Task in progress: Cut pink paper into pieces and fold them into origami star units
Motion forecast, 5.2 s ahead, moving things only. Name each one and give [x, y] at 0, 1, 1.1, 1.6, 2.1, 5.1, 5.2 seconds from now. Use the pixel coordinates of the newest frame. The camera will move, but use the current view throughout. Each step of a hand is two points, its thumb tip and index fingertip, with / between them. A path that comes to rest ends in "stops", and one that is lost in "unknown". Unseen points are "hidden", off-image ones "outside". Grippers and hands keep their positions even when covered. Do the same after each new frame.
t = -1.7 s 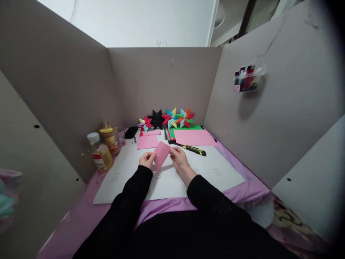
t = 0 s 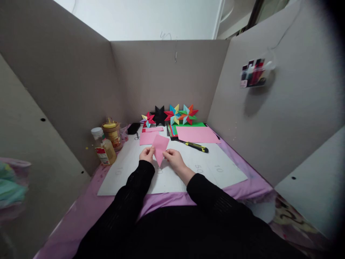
folded pink paper piece: [160, 149] [164, 146] [163, 145] [142, 142] [160, 145] [150, 142] [153, 141]
left hand: [155, 147]/[154, 150] [157, 148]/[155, 151] [158, 148]/[156, 151] [142, 144]/[140, 148] [159, 149]/[157, 147] [158, 150]/[156, 150] [160, 151]/[157, 151]
right hand: [163, 152]/[165, 156] [158, 155]/[158, 155] [159, 155]/[159, 156] [161, 156]/[163, 158] [166, 151]/[168, 148] [161, 155]/[163, 156] [161, 154]/[165, 157]

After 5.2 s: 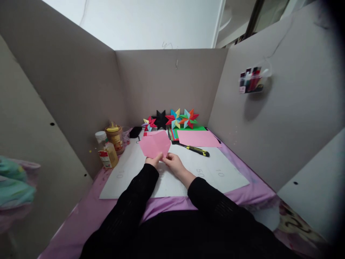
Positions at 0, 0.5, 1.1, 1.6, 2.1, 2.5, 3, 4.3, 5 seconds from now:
folded pink paper piece: [155, 145] [160, 147] [155, 146] [160, 143] [161, 149] [166, 150] [166, 154] [162, 149] [163, 157]
left hand: [161, 154]/[159, 154] [166, 157]/[162, 154] [162, 154]/[160, 158] [148, 149]/[150, 150] [145, 148]/[143, 147] [155, 152]/[154, 150] [157, 155]/[156, 153] [154, 154]/[150, 159] [157, 155]/[156, 157]
right hand: [163, 158]/[166, 161] [170, 153]/[173, 155] [162, 159]/[165, 162] [167, 157]/[170, 160] [175, 153]/[176, 152] [179, 150]/[179, 150] [176, 153]/[177, 151] [176, 150]/[179, 152] [172, 157]/[173, 158]

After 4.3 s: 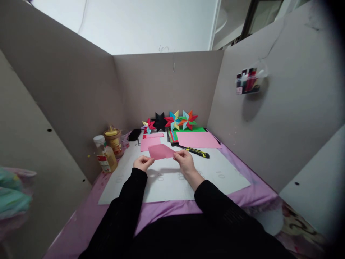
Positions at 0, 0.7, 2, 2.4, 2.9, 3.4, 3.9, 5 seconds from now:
folded pink paper piece: [161, 152] [162, 160] [161, 162] [162, 162] [162, 161] [164, 163] [161, 159] [164, 161]
left hand: [153, 157]/[150, 162] [156, 158]/[155, 160] [156, 158]/[157, 158] [156, 158]/[156, 158] [156, 158]/[157, 160] [161, 161]/[162, 161] [156, 158]/[157, 159] [158, 158]/[158, 159]
right hand: [175, 153]/[178, 155] [171, 160]/[172, 161] [172, 157]/[173, 156] [174, 155]/[174, 154] [172, 156]/[172, 152] [169, 160]/[167, 160] [173, 156]/[173, 155] [171, 157]/[171, 159]

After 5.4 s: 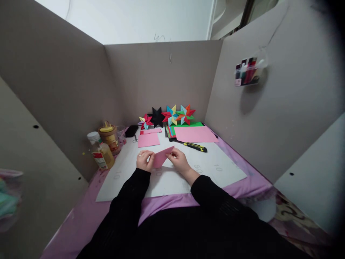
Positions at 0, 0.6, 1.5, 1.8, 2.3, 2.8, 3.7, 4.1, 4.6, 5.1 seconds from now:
folded pink paper piece: [161, 157] [159, 159] [159, 158] [158, 161] [159, 161] [158, 157] [167, 158] [160, 157] [152, 151] [164, 155]
left hand: [154, 154]/[155, 156] [159, 149]/[159, 150] [157, 152]/[157, 152] [157, 152]/[157, 154] [157, 152]/[156, 151] [146, 149]/[145, 150] [160, 158]/[162, 159] [157, 156]/[157, 160] [144, 150]/[145, 151] [160, 160]/[159, 161]
right hand: [167, 154]/[167, 155] [161, 152]/[162, 156] [162, 153]/[160, 155] [161, 156]/[159, 158] [163, 156]/[161, 157] [164, 153]/[164, 145] [165, 155]/[166, 154] [177, 142]/[177, 142] [161, 162]/[163, 164] [170, 148]/[171, 149]

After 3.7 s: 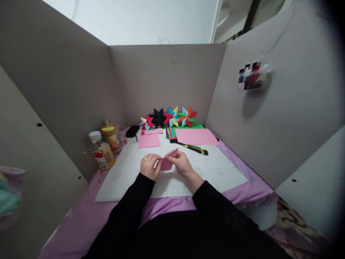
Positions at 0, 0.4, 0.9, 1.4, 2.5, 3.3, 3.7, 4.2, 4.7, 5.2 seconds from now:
folded pink paper piece: [168, 160] [161, 159] [153, 152] [165, 157] [152, 157] [153, 158] [152, 157] [157, 153] [160, 151] [162, 151]
left hand: [161, 160]/[163, 161] [158, 158]/[158, 161] [145, 151]/[147, 153] [161, 161]/[160, 163] [156, 163]/[145, 147] [157, 164]/[145, 146] [157, 165]/[146, 146] [157, 163]/[154, 149] [164, 161]/[163, 161] [160, 158]/[158, 160]
right hand: [166, 157]/[167, 156] [179, 145]/[179, 144] [162, 164]/[164, 166] [171, 150]/[172, 151] [165, 163]/[163, 157] [166, 160]/[164, 156] [166, 161]/[164, 157] [167, 157]/[167, 152] [166, 158]/[168, 150] [164, 161]/[164, 161]

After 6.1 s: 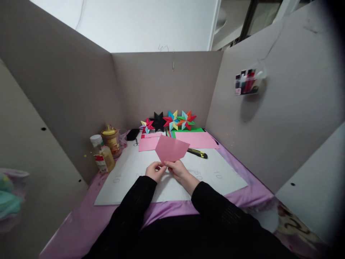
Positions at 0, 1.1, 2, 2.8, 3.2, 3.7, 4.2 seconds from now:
folded pink paper piece: [171, 150] [161, 164] [160, 169] [156, 166] [154, 167] [158, 167] [159, 166]
left hand: [165, 167]/[164, 168] [156, 168]/[156, 174] [166, 184]/[168, 186] [165, 175]/[165, 176] [165, 175]/[166, 169] [161, 175]/[160, 175] [164, 178]/[165, 179]
right hand: [164, 162]/[166, 161] [168, 170]/[164, 169] [170, 166]/[170, 167] unknown

